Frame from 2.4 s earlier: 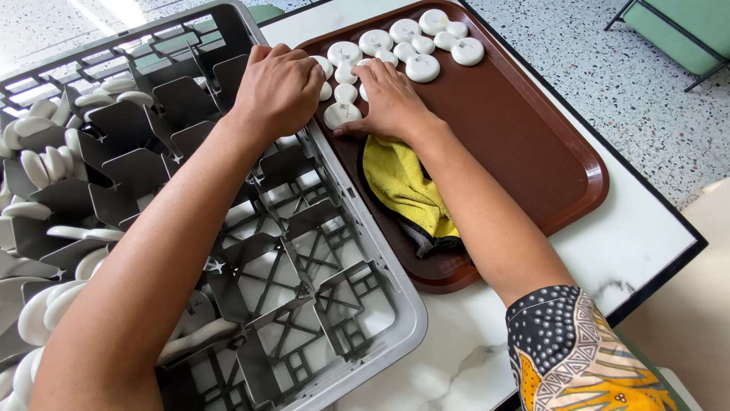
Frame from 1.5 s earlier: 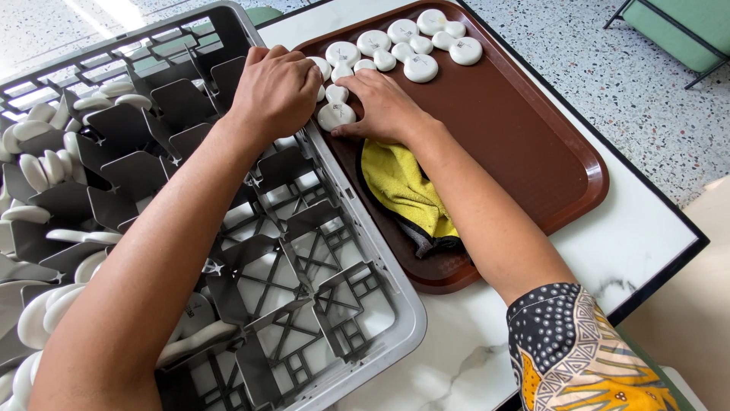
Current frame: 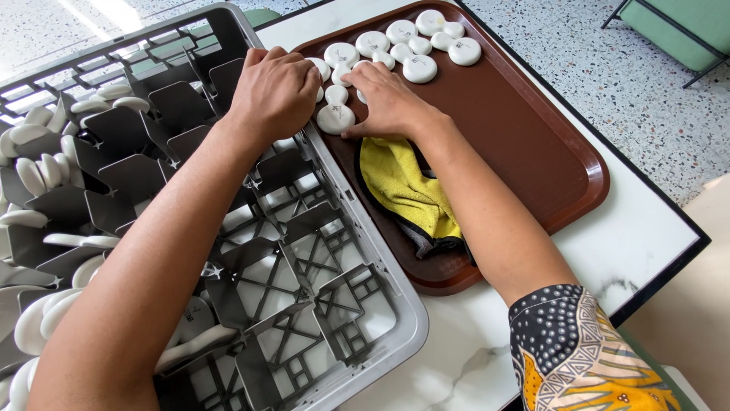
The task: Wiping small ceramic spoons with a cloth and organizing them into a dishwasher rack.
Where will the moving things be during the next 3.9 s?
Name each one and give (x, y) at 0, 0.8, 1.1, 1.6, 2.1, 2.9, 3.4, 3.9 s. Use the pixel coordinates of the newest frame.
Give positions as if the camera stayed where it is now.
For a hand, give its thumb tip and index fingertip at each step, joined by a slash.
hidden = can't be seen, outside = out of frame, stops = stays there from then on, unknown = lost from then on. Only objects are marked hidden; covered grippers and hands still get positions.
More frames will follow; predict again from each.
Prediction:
left hand: (313, 68)/(300, 100) (313, 67)/(304, 100) (314, 66)/(307, 99) (316, 67)/(304, 99) (315, 66)/(305, 100) (314, 65)/(304, 100) (297, 35)/(272, 66) outside/(8, 240)
right hand: (341, 139)/(339, 80) (331, 134)/(336, 80) (328, 134)/(340, 80) (337, 129)/(347, 76) (387, 101)/(382, 71) (398, 83)/(391, 56) (507, 3)/outside (235, 112)/(231, 122)

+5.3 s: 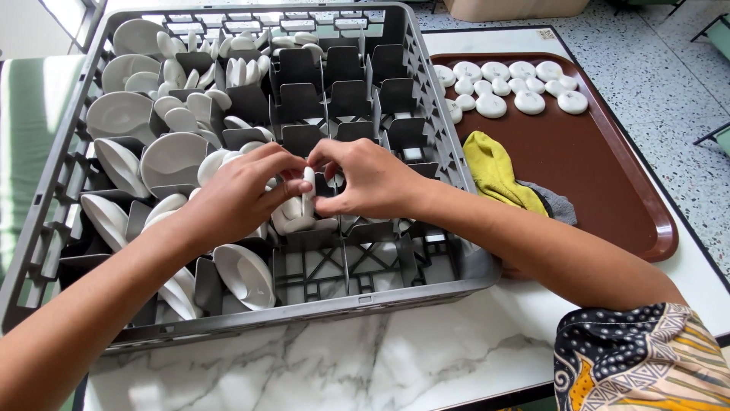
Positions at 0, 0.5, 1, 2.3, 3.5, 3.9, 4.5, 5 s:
white double-bowl ceramic spoon: (308, 192) (386, 101) (505, 61) (505, 82) (523, 99) (513, 106) (509, 105) (517, 97)
yellow and grey cloth: (508, 183) (508, 183) (508, 183) (528, 140) (544, 143) (527, 151) stops
left hand: (309, 187)/(305, 172) (410, 82)/(385, 74) (507, 72)/(506, 59) (516, 75)/(499, 57) (524, 100)/(515, 111) (539, 106)/(507, 122) (523, 106)/(498, 118) (520, 98)/(499, 113)
right hand: (311, 203)/(308, 170) (395, 107)/(395, 65) (533, 113)/(526, 94) (549, 115)/(557, 101) (549, 117)/(570, 97) (537, 116)/(533, 112) (535, 113)/(528, 114) (515, 126)/(526, 112)

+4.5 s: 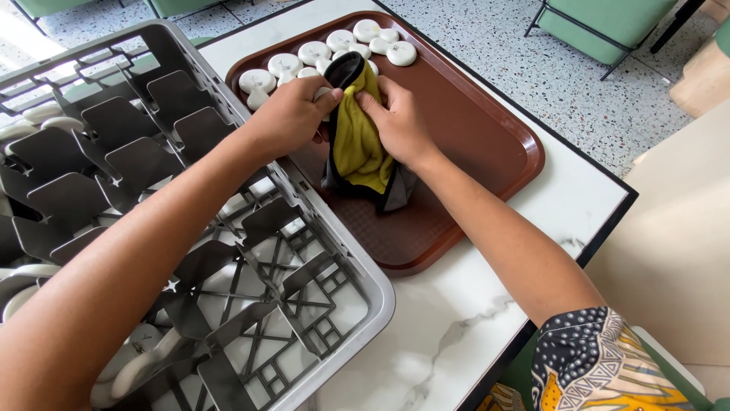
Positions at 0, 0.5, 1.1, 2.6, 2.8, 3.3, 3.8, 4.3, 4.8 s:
white double-bowl ceramic spoon: (325, 94) (330, 81) (347, 106) (333, 94) (332, 109) stops
left hand: (341, 89)/(322, 113) (334, 81)/(322, 106) (345, 126)/(341, 92) (340, 111)/(313, 101) (338, 128)/(326, 101) (335, 119)/(309, 109) (339, 124)/(323, 104) (339, 123)/(314, 108) (340, 121)/(317, 102)
right hand: (356, 91)/(352, 93) (344, 112)/(349, 92) (370, 109)/(368, 80) (357, 109)/(355, 85) (353, 104)/(353, 95) (347, 118)/(346, 95) (361, 109)/(352, 107) (346, 103)/(344, 101) (351, 130)/(342, 102)

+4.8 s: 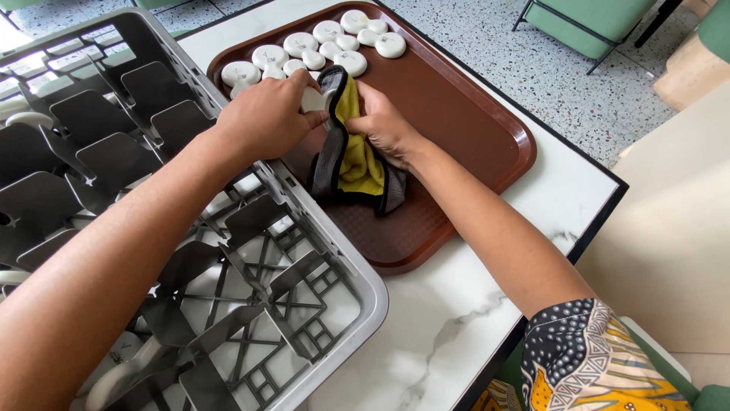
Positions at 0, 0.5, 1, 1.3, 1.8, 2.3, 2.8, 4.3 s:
right hand: (337, 125)/(328, 95) (345, 98)/(344, 108) (335, 106)/(331, 95) (347, 110)/(338, 103) (333, 105)/(328, 88) (345, 118)/(334, 104) (341, 112)/(332, 95) (342, 99)/(333, 89)

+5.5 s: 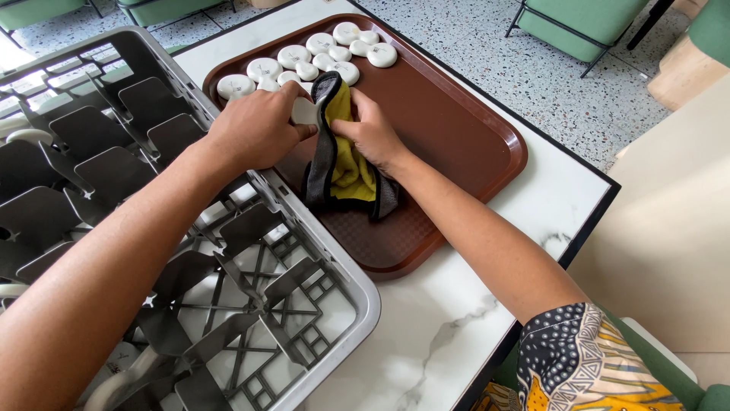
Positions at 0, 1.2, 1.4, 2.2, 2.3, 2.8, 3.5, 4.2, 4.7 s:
left hand: (311, 129)/(300, 102) (310, 121)/(300, 101) (307, 119)/(299, 102) (303, 110)/(300, 102) (303, 109)/(299, 103) (300, 110)/(298, 101) (304, 116)/(301, 105) stops
right hand: (330, 125)/(321, 96) (326, 108)/(328, 96) (334, 110)/(328, 100) (320, 115)/(324, 103) (329, 115)/(329, 109) (311, 128)/(317, 97) (326, 138)/(317, 109) (330, 135)/(323, 117) (324, 120)/(320, 112)

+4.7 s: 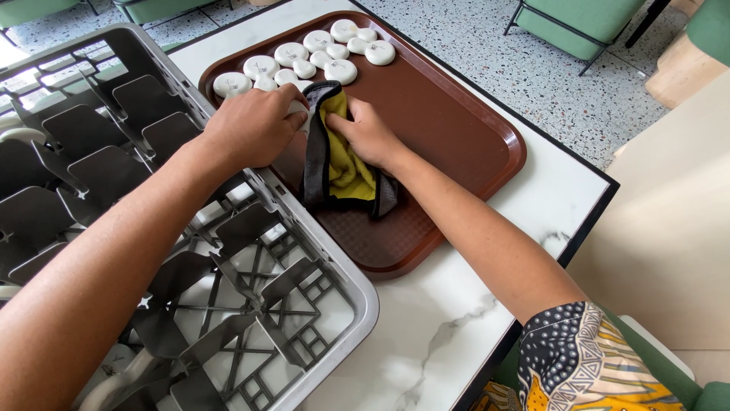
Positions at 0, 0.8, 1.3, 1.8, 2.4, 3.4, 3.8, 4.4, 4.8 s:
white double-bowl ceramic spoon: (300, 112) (300, 111) (300, 114) (298, 111) (298, 91) (340, 87) (337, 91) (327, 94) hidden
yellow and grey cloth: (343, 151) (343, 151) (343, 153) (343, 156) (340, 143) (345, 154) (355, 138) (355, 140) (349, 149)
left hand: (299, 114)/(296, 104) (298, 114)/(295, 102) (300, 115)/(297, 104) (299, 115)/(297, 104) (301, 95)/(301, 83) (291, 124)/(315, 98) (333, 113)/(327, 94) (323, 92)/(322, 88) (312, 108)/(320, 107)
right hand: (321, 119)/(317, 110) (315, 116)/(315, 105) (332, 126)/(320, 115) (316, 127)/(313, 104) (311, 118)/(317, 77) (331, 101)/(330, 84) (367, 82)/(357, 97) (375, 72)/(364, 98) (348, 88)/(342, 85)

